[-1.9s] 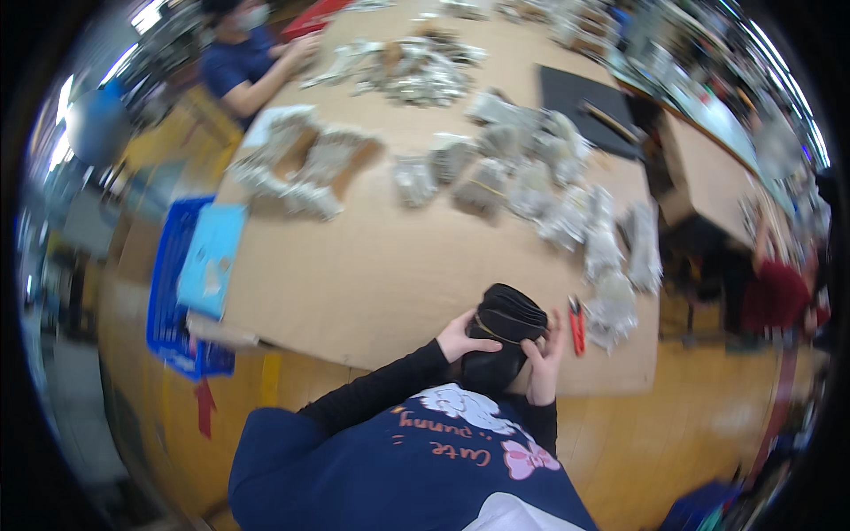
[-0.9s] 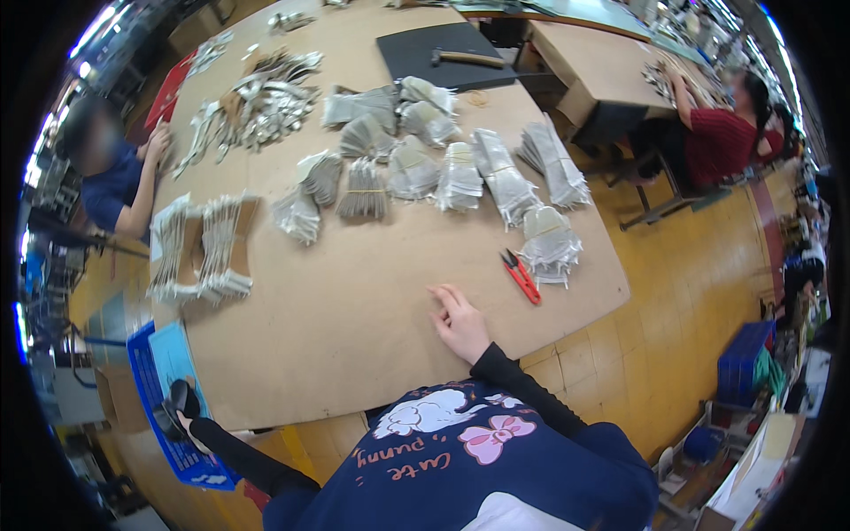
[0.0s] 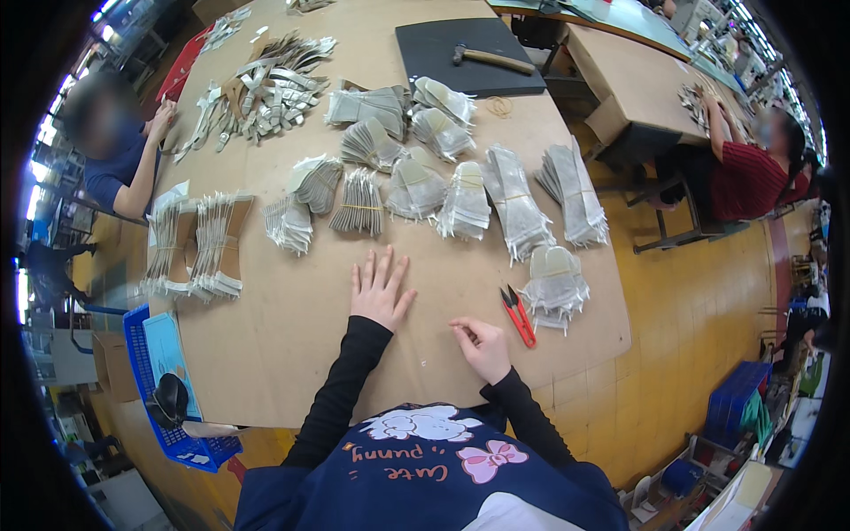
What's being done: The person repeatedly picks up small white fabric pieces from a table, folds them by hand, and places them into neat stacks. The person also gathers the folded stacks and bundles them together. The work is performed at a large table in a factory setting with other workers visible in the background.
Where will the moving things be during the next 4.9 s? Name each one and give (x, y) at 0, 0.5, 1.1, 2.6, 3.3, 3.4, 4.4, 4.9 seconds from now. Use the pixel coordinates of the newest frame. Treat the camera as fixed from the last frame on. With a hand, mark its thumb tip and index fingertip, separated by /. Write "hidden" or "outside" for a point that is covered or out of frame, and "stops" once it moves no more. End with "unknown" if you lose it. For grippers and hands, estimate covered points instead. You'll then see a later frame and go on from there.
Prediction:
stack of white fabric pieces: (416, 186) (416, 186) (416, 186) (416, 186) (421, 183) (423, 182) (358, 377) (358, 385)
yellow rubber band: (414, 177) (414, 177) (414, 177) hidden hidden hidden (341, 378) (349, 385)
left hand: (411, 293)/(403, 258) (416, 296)/(408, 260) (412, 294)/(403, 258) (508, 251)/(538, 220) (435, 189)/(407, 152) (437, 190)/(408, 150) (365, 392)/(339, 328) (370, 400)/(342, 343)
right hand: (458, 329)/(455, 324) (455, 326)/(454, 322) (450, 327)/(450, 323) (448, 324)/(445, 319) (451, 324)/(450, 319) (451, 324)/(450, 319) (373, 370)/(361, 362) (371, 381)/(375, 376)

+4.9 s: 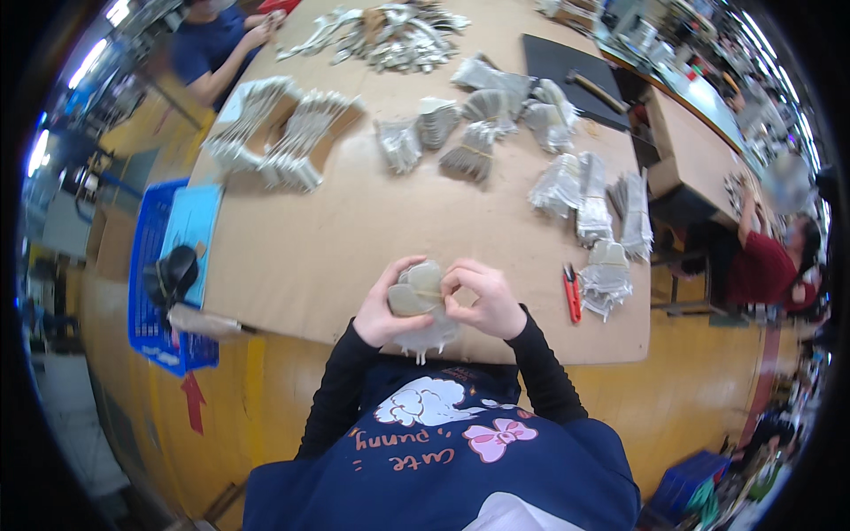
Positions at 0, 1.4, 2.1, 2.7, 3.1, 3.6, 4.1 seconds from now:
stack of white fabric pieces: (422, 304) (465, 315) (463, 247) (465, 260) (468, 269) (457, 247) (439, 243)
yellow rubber band: (428, 292) (512, 268) (561, 227) stops
left hand: (431, 321)/(421, 259) (456, 312)/(495, 277) (470, 282)/(454, 213) (471, 295)/(450, 232) (470, 299)/(457, 234) (427, 237)/(457, 242) (414, 238)/(443, 239)
right hand: (446, 298)/(452, 294) (535, 283)/(519, 295) (517, 277)/(532, 243) (457, 297)/(492, 234) (456, 297)/(491, 245) (460, 253)/(485, 215) (466, 253)/(470, 243)

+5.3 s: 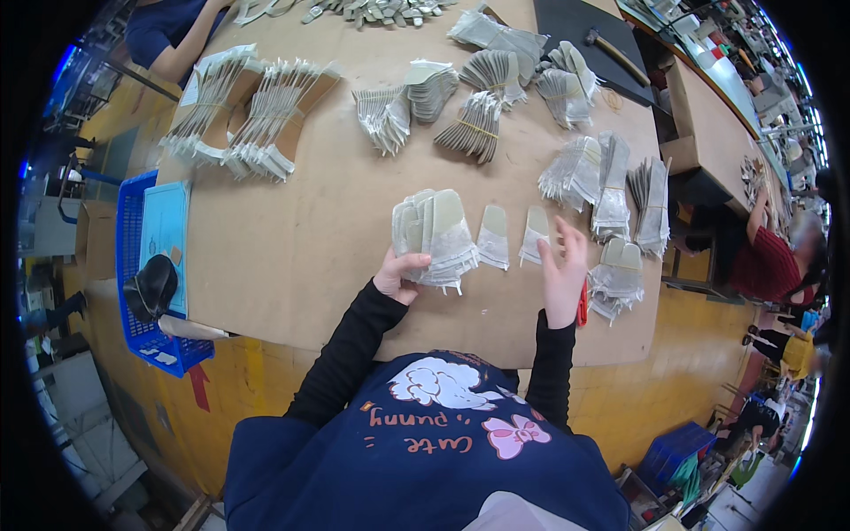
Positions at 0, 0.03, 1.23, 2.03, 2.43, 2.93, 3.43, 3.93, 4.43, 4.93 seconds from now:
stack of white fabric pieces: (433, 238) (435, 238) (369, 244) (360, 233) (308, 239) (294, 258) (361, 233) (368, 233) (371, 245) (388, 246)
single white fabric piece: hidden hidden (409, 257) (490, 228) (451, 211) (321, 225) stops
single white fabric piece: hidden hidden hidden hidden hidden hidden (378, 261) (506, 213) stops
single white fabric piece: hidden hidden hidden hidden hidden hidden hidden hidden (406, 249) (482, 275)
left hand: (424, 258)/(432, 224) (427, 258)/(435, 224) (364, 261)/(368, 235) (348, 250)/(356, 222) (291, 259)/(303, 234) (256, 275)/(281, 245) (353, 249)/(375, 232) (350, 241)/(353, 223) (370, 257)/(372, 231) (345, 241)/(369, 227)
right hand: (547, 235)/(562, 216) (534, 238)/(547, 217) (429, 263)/(438, 246) (485, 237)/(508, 209) (454, 208)/(456, 191) (343, 222)/(340, 193) (384, 267)/(391, 240) (500, 216)/(518, 191) (416, 262)/(422, 250) (495, 284)/(503, 260)

